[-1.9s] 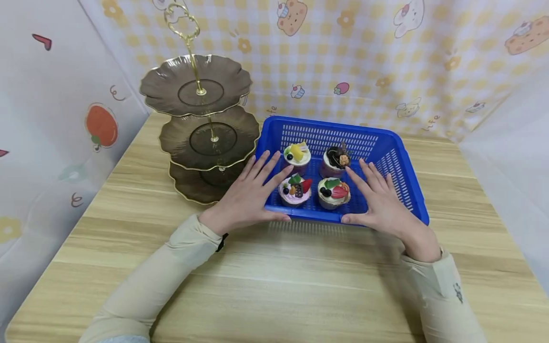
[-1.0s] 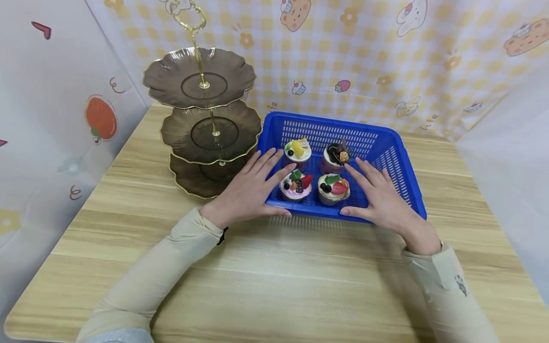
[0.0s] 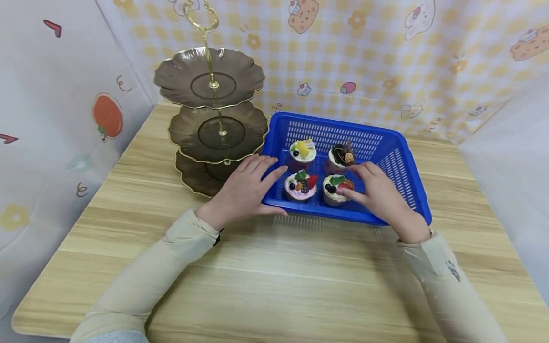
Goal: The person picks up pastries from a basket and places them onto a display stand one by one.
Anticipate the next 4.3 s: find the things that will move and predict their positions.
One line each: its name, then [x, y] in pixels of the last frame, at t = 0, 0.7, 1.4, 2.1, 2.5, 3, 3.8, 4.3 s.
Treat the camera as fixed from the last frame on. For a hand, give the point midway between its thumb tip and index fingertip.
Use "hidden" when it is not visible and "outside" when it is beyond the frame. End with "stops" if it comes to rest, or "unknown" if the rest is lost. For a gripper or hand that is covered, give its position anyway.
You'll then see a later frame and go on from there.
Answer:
cream cupcake with strawberry slices: [337, 190] [337, 190] [337, 189] [337, 190] [338, 190] [345, 186] [351, 182] [346, 173]
left hand: [282, 192] [275, 197] stops
right hand: [343, 180] [341, 186] [338, 190] [340, 193] [343, 193] [349, 189] [355, 186] [350, 176]

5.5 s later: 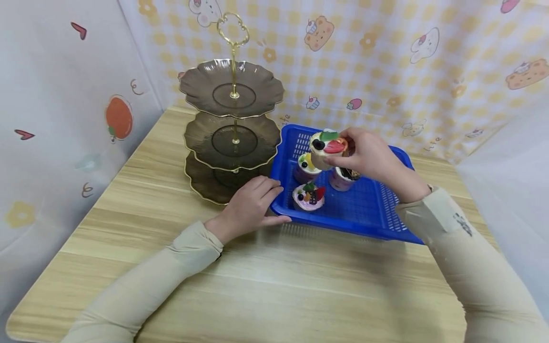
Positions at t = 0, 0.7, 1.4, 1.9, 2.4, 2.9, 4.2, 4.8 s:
cream cupcake with strawberry slices: [328, 149] [301, 136] [268, 136] [248, 140] [230, 142] stops
right hand: [330, 152] [303, 138] [268, 135] [248, 140] [230, 145] [225, 135] [235, 138] [261, 132]

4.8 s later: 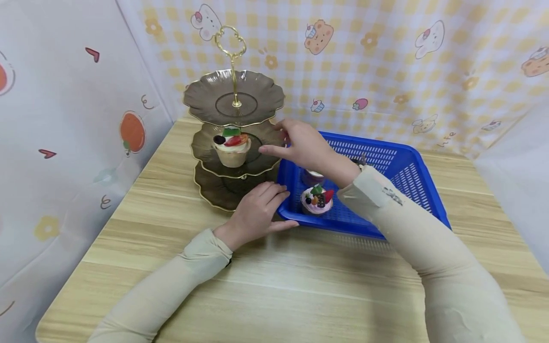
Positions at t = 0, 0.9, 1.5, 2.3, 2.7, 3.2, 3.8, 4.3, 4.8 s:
right hand: [264, 138] [295, 157] [314, 177] [320, 196] [319, 200] [317, 199] [317, 199] [319, 198] [320, 193]

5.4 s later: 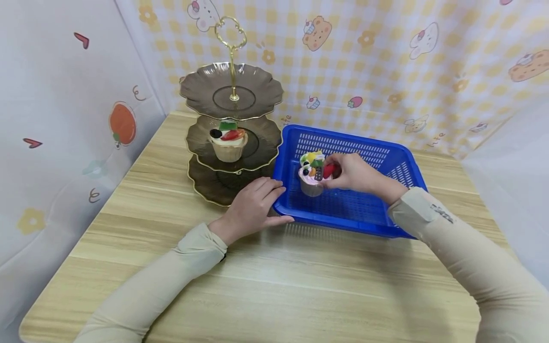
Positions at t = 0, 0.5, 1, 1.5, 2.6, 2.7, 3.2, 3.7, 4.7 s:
pink frosted fruit cupcake: [313, 178] [311, 168] [304, 158] [298, 145] [271, 128] [267, 129] [261, 131] [256, 131] [255, 130]
right hand: [320, 179] [319, 168] [312, 157] [307, 144] [275, 125] [271, 124] [265, 128] [258, 130] [256, 129]

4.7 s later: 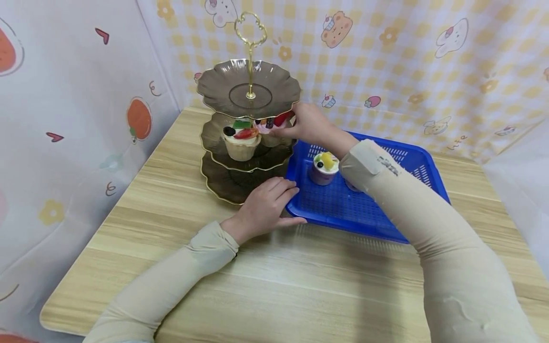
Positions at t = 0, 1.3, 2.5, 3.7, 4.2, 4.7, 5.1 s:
right hand: [271, 127] [295, 125] [320, 145] [324, 164] stops

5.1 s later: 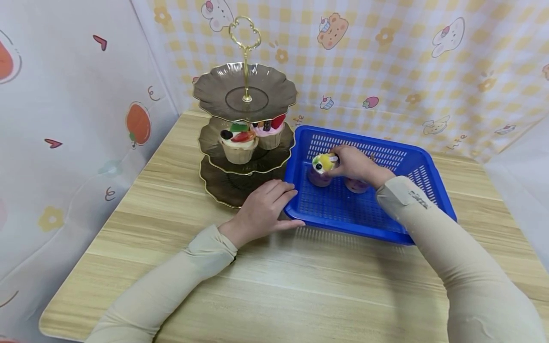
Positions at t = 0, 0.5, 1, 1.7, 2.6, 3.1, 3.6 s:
purple dessert cup with yellow fruit: [323, 169] [323, 165] [326, 159] [328, 146] [328, 127] [328, 108] [331, 86]
right hand: [324, 167] [325, 162] [327, 154] [329, 140] [331, 121] [332, 100] [337, 78]

